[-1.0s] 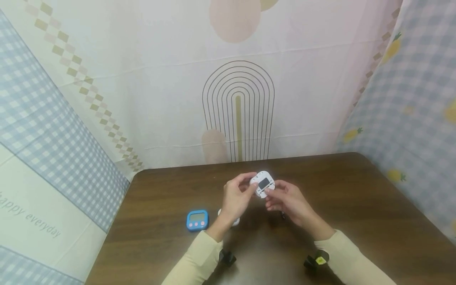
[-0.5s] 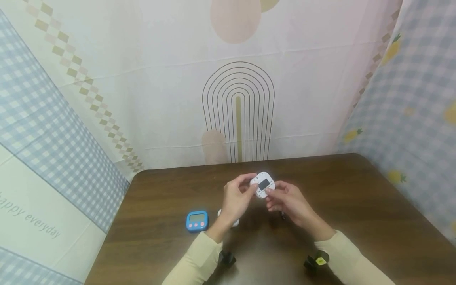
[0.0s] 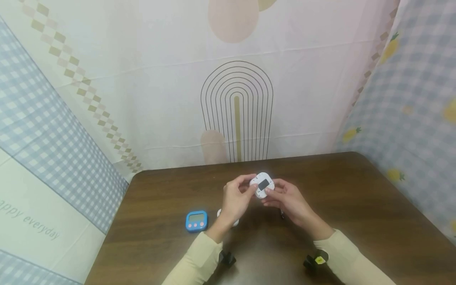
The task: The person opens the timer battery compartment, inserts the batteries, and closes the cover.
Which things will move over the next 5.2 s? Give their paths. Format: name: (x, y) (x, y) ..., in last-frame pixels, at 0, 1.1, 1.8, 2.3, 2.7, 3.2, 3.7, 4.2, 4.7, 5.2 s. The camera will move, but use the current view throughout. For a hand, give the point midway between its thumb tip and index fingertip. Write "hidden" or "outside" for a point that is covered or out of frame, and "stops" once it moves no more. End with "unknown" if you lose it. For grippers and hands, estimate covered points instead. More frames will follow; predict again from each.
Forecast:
white timer with blue buttons: (262, 185) (262, 185) (263, 186) (264, 184) (264, 183) (263, 185) (261, 188) (260, 194) (261, 199) (260, 205)
left hand: (259, 180) (258, 180) (260, 181) (259, 183) (265, 184) (263, 185) (260, 189) (260, 193) (260, 199) (258, 206)
right hand: (266, 188) (266, 188) (264, 186) (266, 184) (271, 182) (270, 185) (269, 185) (271, 188) (268, 198) (266, 205)

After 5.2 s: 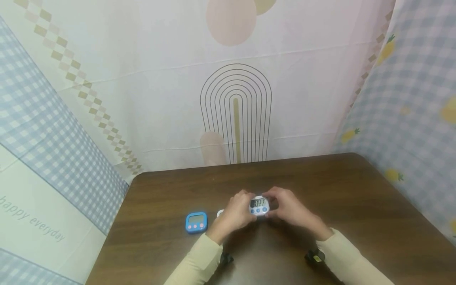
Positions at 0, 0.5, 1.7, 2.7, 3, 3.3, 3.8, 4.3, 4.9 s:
white timer with blue buttons: (220, 215) (220, 215) (220, 215) (220, 215) (237, 222) (236, 223) (240, 220) (247, 212) (253, 206)
left hand: (257, 207) (256, 213) (257, 216) (241, 219) (239, 221) (238, 223) (241, 215) (252, 204) (260, 198)
right hand: (265, 205) (264, 210) (265, 213) (263, 203) (263, 202) (263, 202) (263, 201) (261, 197) (261, 194)

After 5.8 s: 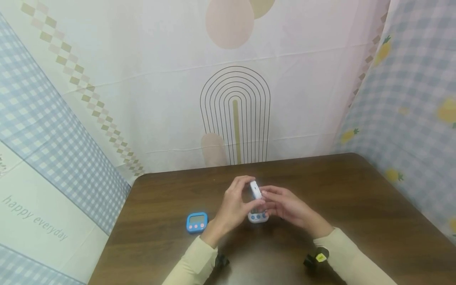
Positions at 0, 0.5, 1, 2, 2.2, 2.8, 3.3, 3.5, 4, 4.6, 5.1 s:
white battery cover: hidden hidden (260, 198) (262, 197) (262, 197) (266, 197) (266, 197) (266, 197) (265, 194) (262, 204) (261, 218)
left hand: (261, 189) (259, 187) (255, 185) (255, 185) (255, 186) (257, 187) (255, 185) (255, 185) (251, 183) stops
right hand: (261, 193) (264, 191) (266, 190) (261, 190) (261, 192) (262, 197) (262, 197) (262, 194) (264, 191) (263, 205) (264, 218)

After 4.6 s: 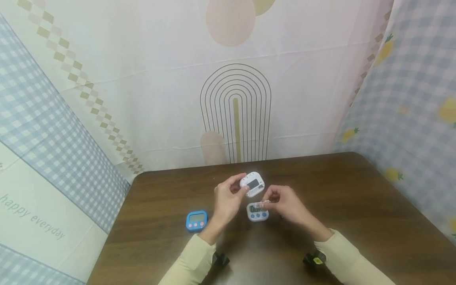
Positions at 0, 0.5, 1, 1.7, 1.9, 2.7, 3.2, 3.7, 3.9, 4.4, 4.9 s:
white battery cover: (262, 203) (261, 217) (261, 231) (264, 242) stops
right hand: (263, 204) (264, 217) (265, 229) (269, 241) (269, 241) (272, 230) (279, 220) (287, 213) (289, 210) (297, 207) (297, 209)

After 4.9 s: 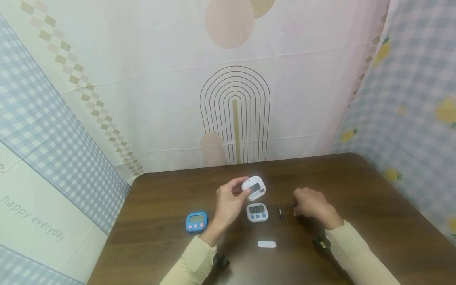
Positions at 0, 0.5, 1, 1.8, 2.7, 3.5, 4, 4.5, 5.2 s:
small black battery: (294, 207) (293, 205) (290, 199) (284, 196) (276, 195) (270, 193) (267, 192) (263, 196) (258, 199)
right hand: (297, 210) (294, 208) (290, 202) (283, 198) (274, 198) (268, 195) (265, 193) (263, 197) (257, 202)

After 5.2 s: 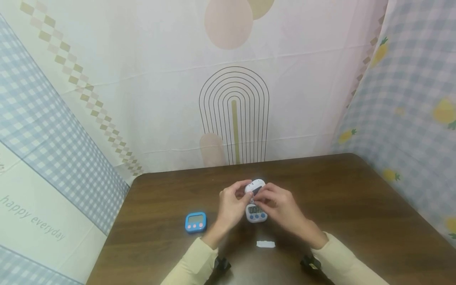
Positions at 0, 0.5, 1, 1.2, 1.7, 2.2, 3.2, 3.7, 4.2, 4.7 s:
right hand: (256, 202) (258, 199) (259, 192) (260, 192) (261, 191) (261, 193) (261, 194) (264, 198) (266, 224) (268, 241)

